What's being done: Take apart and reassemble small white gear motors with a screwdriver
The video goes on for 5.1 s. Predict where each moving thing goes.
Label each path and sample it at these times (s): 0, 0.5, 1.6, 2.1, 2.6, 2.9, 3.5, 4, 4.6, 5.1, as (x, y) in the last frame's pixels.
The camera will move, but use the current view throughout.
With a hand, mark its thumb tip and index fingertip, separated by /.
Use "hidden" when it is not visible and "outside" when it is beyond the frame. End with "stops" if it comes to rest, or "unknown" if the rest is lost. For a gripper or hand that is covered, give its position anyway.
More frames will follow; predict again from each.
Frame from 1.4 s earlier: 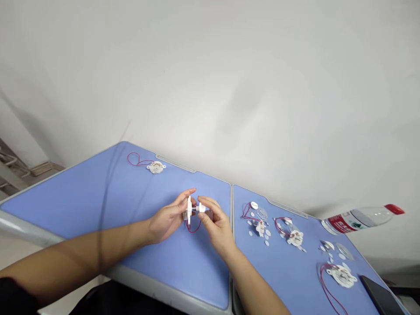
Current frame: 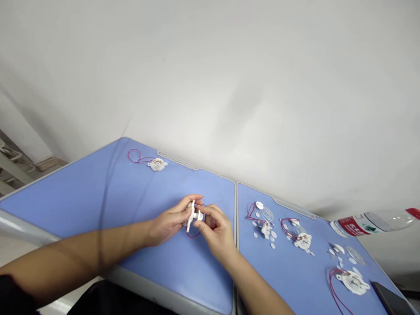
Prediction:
white gear motor with red wire: (192, 215) (197, 209) (194, 207) (195, 211) (195, 212) (199, 209) (198, 209) (199, 208) (205, 185) (215, 179)
round white motor cap: (199, 216) (206, 207) (209, 207) (205, 212) (205, 212) hidden hidden hidden hidden hidden
left hand: (193, 207)/(203, 199) (200, 224)/(203, 191) (202, 221)/(201, 195) (200, 229)/(204, 200) (200, 230)/(205, 199) (201, 227)/(203, 195) (199, 222)/(202, 198) (202, 219)/(200, 194) (208, 187)/(207, 181) (214, 183)/(214, 177)
right hand: (194, 220)/(194, 211) (203, 211)/(200, 202) (206, 212)/(205, 201) (200, 217)/(201, 207) (199, 218)/(200, 207) (204, 209)/(200, 205) (209, 203)/(203, 207) (202, 210)/(201, 209) (243, 188)/(238, 191) (236, 189)/(232, 193)

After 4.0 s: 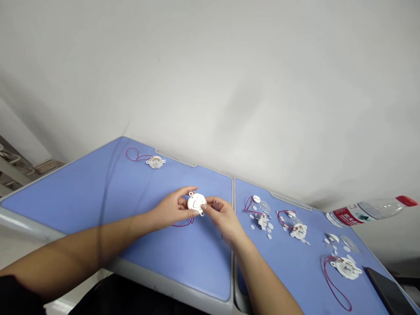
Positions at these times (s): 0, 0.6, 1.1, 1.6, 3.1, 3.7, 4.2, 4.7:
white gear motor with red wire: (196, 202) (201, 180) (211, 175) stops
white gear motor with red wire and mounting tabs: (263, 220) (263, 220) (263, 220) (263, 220) (269, 214) (236, 237) (222, 239) (219, 245)
left hand: (200, 213)/(198, 190) (206, 183)/(204, 178) (212, 179)/(212, 173) (208, 179)/(207, 170) (208, 221)/(212, 214) (233, 239)/(237, 215) (224, 252)/(226, 223) (217, 266)/(229, 238)
right hand: (200, 205)/(199, 204) (240, 182)/(235, 186) (233, 184)/(229, 188) (195, 207)/(193, 210) (264, 214)/(268, 206) (233, 246)/(228, 220) (266, 250)/(263, 235) (308, 239)/(303, 242)

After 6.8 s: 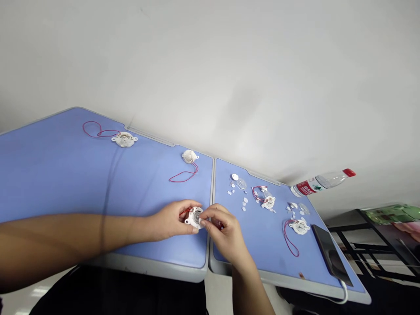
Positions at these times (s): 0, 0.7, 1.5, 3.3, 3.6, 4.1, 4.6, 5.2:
right hand: (203, 220)/(199, 222) (204, 219)/(201, 222) (205, 218)/(201, 221) (208, 225)/(198, 223) (215, 224)/(207, 223) (234, 193)/(232, 194) (232, 195)/(228, 195) (235, 200)/(230, 196)

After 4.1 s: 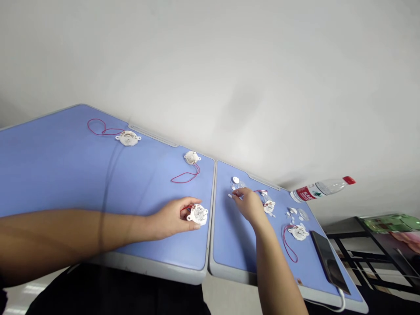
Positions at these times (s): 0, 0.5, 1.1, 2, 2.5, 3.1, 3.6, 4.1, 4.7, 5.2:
small white gear: (230, 196) (229, 194) (229, 202) (226, 202) (224, 199) (202, 210) (201, 207) stops
left hand: (200, 229)/(202, 205) (201, 231)/(202, 209) (200, 231)/(202, 209) (200, 231)/(202, 210) (201, 231)/(202, 208) (203, 226)/(202, 210) (203, 220)/(201, 203) stops
right hand: (235, 196)/(232, 196) (233, 198)/(228, 197) (236, 203)/(231, 198) (230, 204)/(223, 202) (224, 200)/(222, 200) (202, 212)/(200, 210) (201, 207)/(200, 206) stops

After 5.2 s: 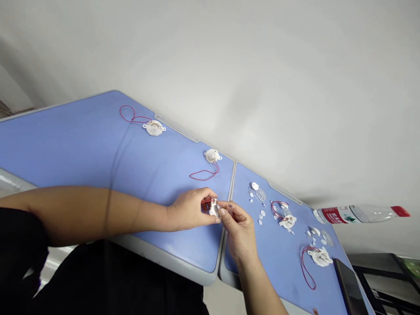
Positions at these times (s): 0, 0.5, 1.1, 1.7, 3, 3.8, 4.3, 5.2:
tiny white gear: (251, 200) (251, 200) (251, 200) (251, 200) (251, 200) (251, 200) (251, 200) (242, 197)
left hand: (219, 221)/(216, 202) (220, 221)/(216, 202) (220, 221)/(216, 203) (220, 220)/(215, 203) (217, 218)/(219, 197) (215, 211)/(222, 200) (212, 207)/(217, 198) (217, 217)/(217, 196)
right hand: (219, 209)/(216, 205) (222, 208)/(217, 206) (222, 208)/(217, 206) (221, 208)/(216, 205) (216, 212)/(212, 209) (273, 201)/(262, 199) (265, 196)/(265, 201) (243, 197)/(239, 195)

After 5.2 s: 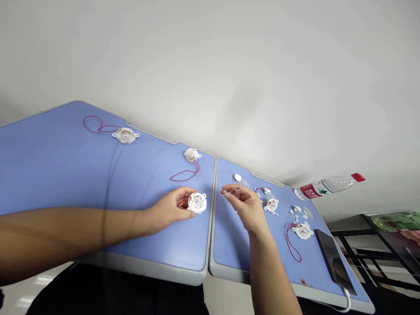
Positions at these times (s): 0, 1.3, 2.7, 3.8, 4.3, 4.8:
tiny white gear: (222, 192) (199, 204) (199, 208) hidden hidden hidden
right hand: (223, 191)/(221, 190) (200, 208)/(196, 206) (199, 211)/(198, 211) (197, 211)/(206, 207) (200, 210)/(202, 209) (200, 212)/(199, 210)

